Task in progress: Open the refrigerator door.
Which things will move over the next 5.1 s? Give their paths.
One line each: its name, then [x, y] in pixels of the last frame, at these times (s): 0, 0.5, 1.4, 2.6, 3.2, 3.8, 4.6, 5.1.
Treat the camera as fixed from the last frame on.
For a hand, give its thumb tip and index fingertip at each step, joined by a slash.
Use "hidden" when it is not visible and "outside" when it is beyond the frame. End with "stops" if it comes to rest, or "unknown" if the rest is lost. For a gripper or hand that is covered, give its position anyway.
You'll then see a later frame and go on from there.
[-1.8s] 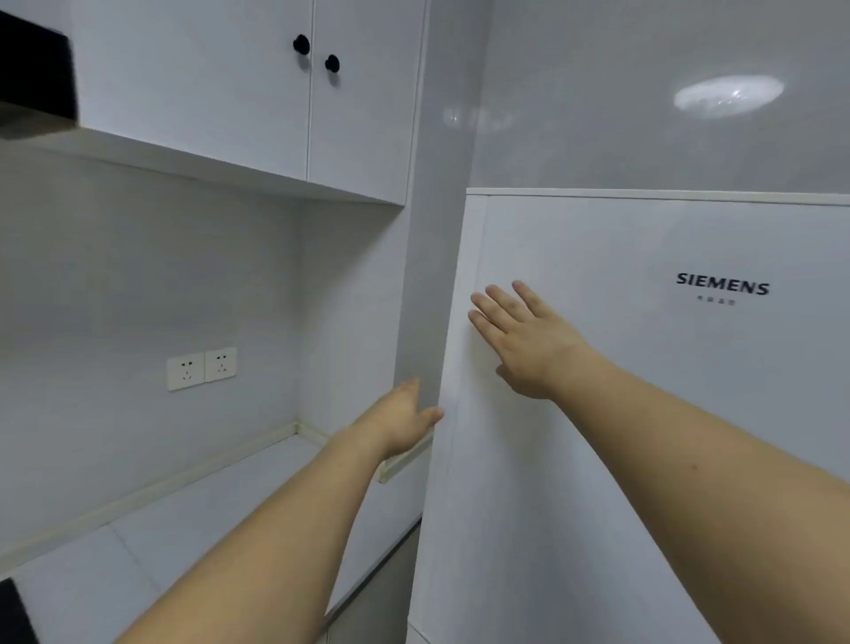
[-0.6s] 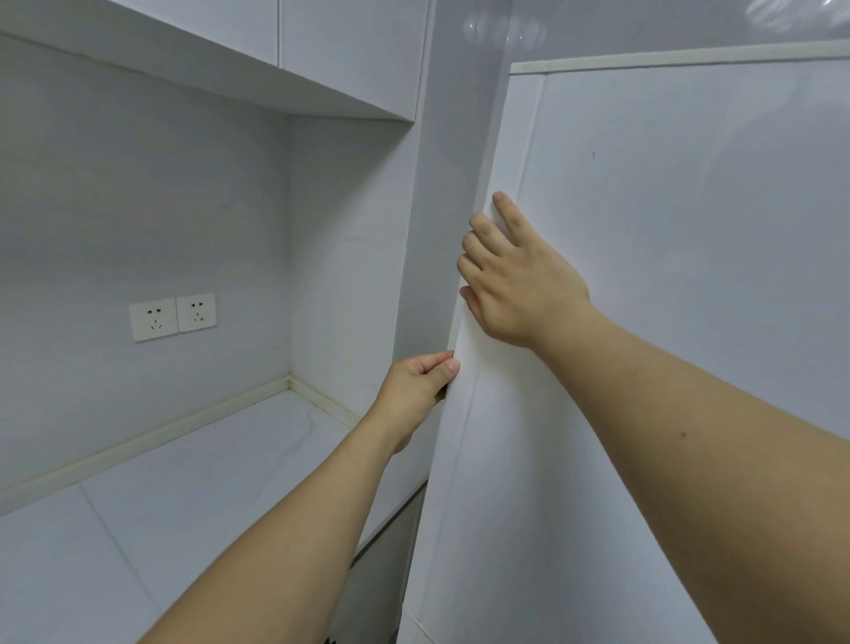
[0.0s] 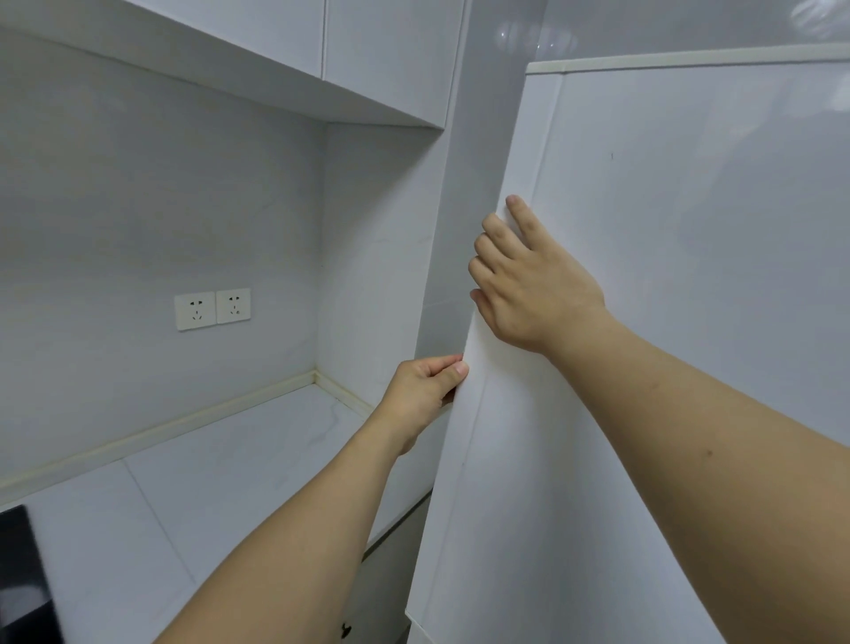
white refrigerator door: [657, 359] [678, 391] hidden hidden hidden hidden hidden hidden
left hand: [462, 367]/[468, 361] [412, 417]/[428, 403] unknown
right hand: [478, 283]/[505, 255] [428, 310]/[458, 271] unknown

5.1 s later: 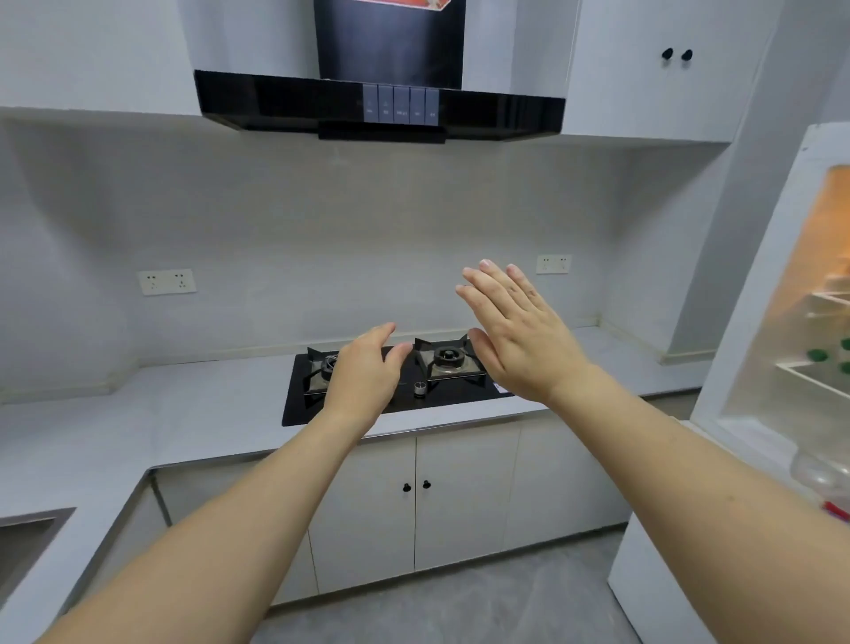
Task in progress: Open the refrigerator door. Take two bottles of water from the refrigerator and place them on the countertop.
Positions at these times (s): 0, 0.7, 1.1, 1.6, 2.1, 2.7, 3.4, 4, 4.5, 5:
left hand: [407, 341]/[392, 321] [478, 288]/[470, 272] [540, 278]/[535, 264] [614, 263]/[615, 252] [702, 270]/[713, 265] [844, 262]/[838, 270] outside outside outside outside
right hand: [475, 326]/[468, 290] [532, 284]/[533, 265] [592, 275]/[598, 260] [660, 269]/[675, 254] [748, 276]/[765, 263] outside outside outside outside outside

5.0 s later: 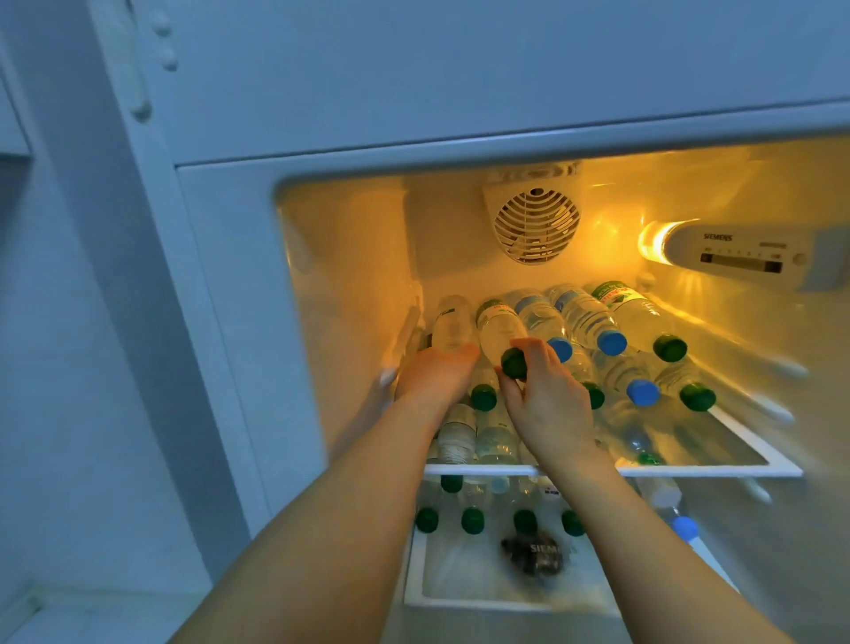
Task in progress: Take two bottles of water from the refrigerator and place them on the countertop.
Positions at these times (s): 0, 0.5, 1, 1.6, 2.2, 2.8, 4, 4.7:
clear green-capped bottle with small green label: [453, 328] [441, 371] [352, 596] hidden hidden hidden hidden hidden
green-capped bottle with white and green label: [502, 332] [525, 377] [534, 565] hidden hidden hidden hidden hidden
left hand: [472, 343]/[464, 365] [417, 359]/[434, 392] [284, 537]/[275, 631] unknown
right hand: [500, 370]/[514, 347] [526, 389]/[564, 385] [544, 558]/[629, 562] unknown

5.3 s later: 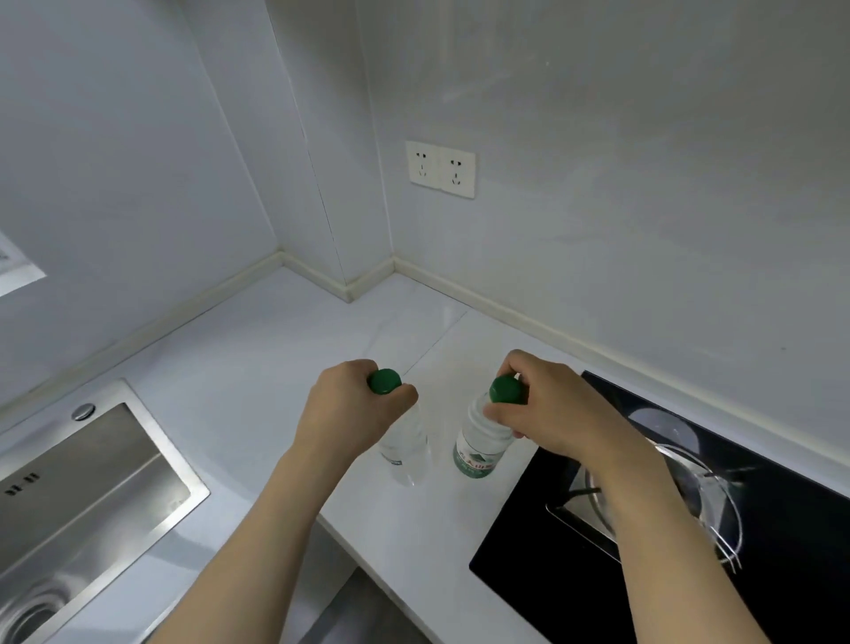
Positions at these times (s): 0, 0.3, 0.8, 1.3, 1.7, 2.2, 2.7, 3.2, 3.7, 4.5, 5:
clear green-capped bottle with small green label: [401, 433] [365, 382] [275, 307] [232, 271] [231, 255] [234, 248] stops
green-capped bottle with white and green label: [486, 430] [438, 380] [320, 295] [269, 253] [260, 241] [249, 227] stops
left hand: [403, 393]/[367, 397] [364, 351]/[337, 356] [276, 285]/[251, 286] [229, 252]/[213, 255] [230, 236]/[215, 241] [234, 227]/[223, 231] [237, 222]/[229, 219] [235, 223]/[227, 220] [233, 223]/[225, 219] [267, 171]/[265, 145] [415, 172]/[423, 140]
right hand: [485, 406]/[503, 391] [440, 362]/[451, 351] [329, 284]/[335, 273] [277, 245]/[275, 236] [264, 230]/[263, 226] [256, 212]/[250, 210] [253, 206]/[253, 207] [254, 208]/[254, 208] [251, 211]/[243, 181] [310, 183]/[315, 147] [468, 198]/[487, 155]

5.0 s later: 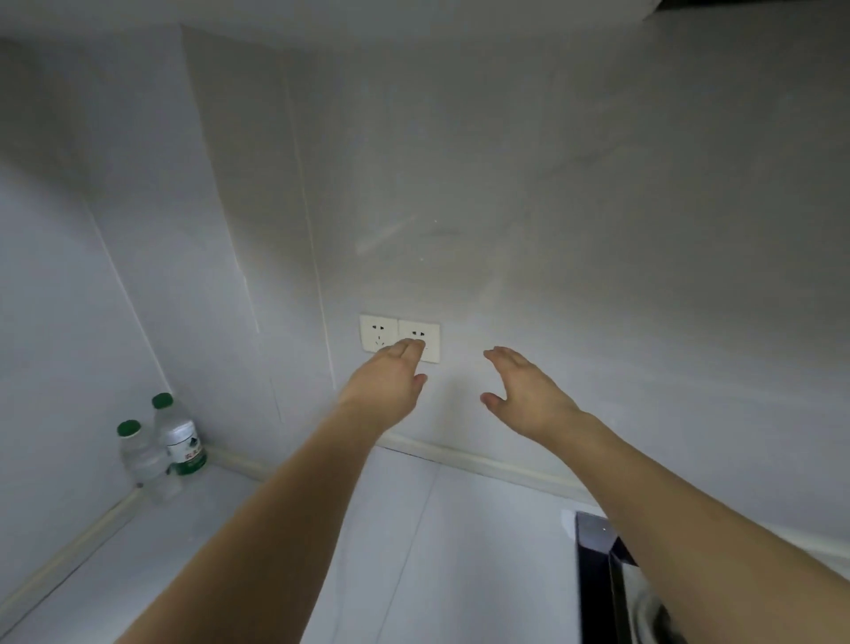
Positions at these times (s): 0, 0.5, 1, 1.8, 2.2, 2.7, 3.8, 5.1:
left hand: [420, 369]/[417, 334] [641, 392]/[649, 352] outside unknown
right hand: [484, 390]/[487, 345] [711, 423]/[727, 370] outside unknown

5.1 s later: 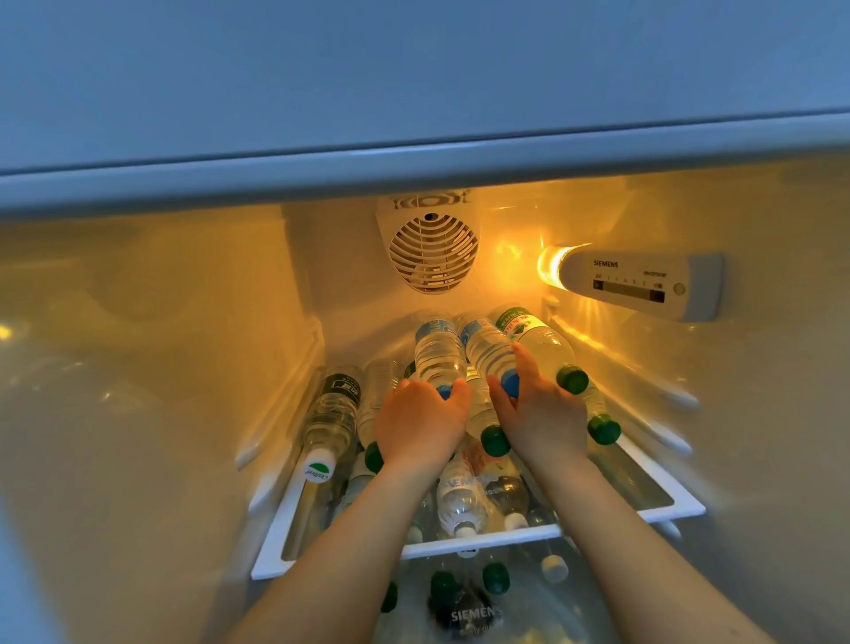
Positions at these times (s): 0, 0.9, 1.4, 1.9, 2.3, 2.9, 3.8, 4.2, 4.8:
blue-capped water bottle with blue label: [440, 355] [427, 382] [393, 420] outside hidden hidden hidden hidden hidden
blue-capped water bottle with blue label: [490, 352] [514, 356] [522, 388] outside hidden hidden hidden hidden hidden
left hand: [457, 370]/[430, 401] [390, 377]/[399, 398] [332, 400]/[343, 430] [200, 560]/outside unknown
right hand: [491, 368]/[521, 330] [537, 334]/[557, 334] [544, 302]/[568, 295] [419, 392]/[487, 390] unknown

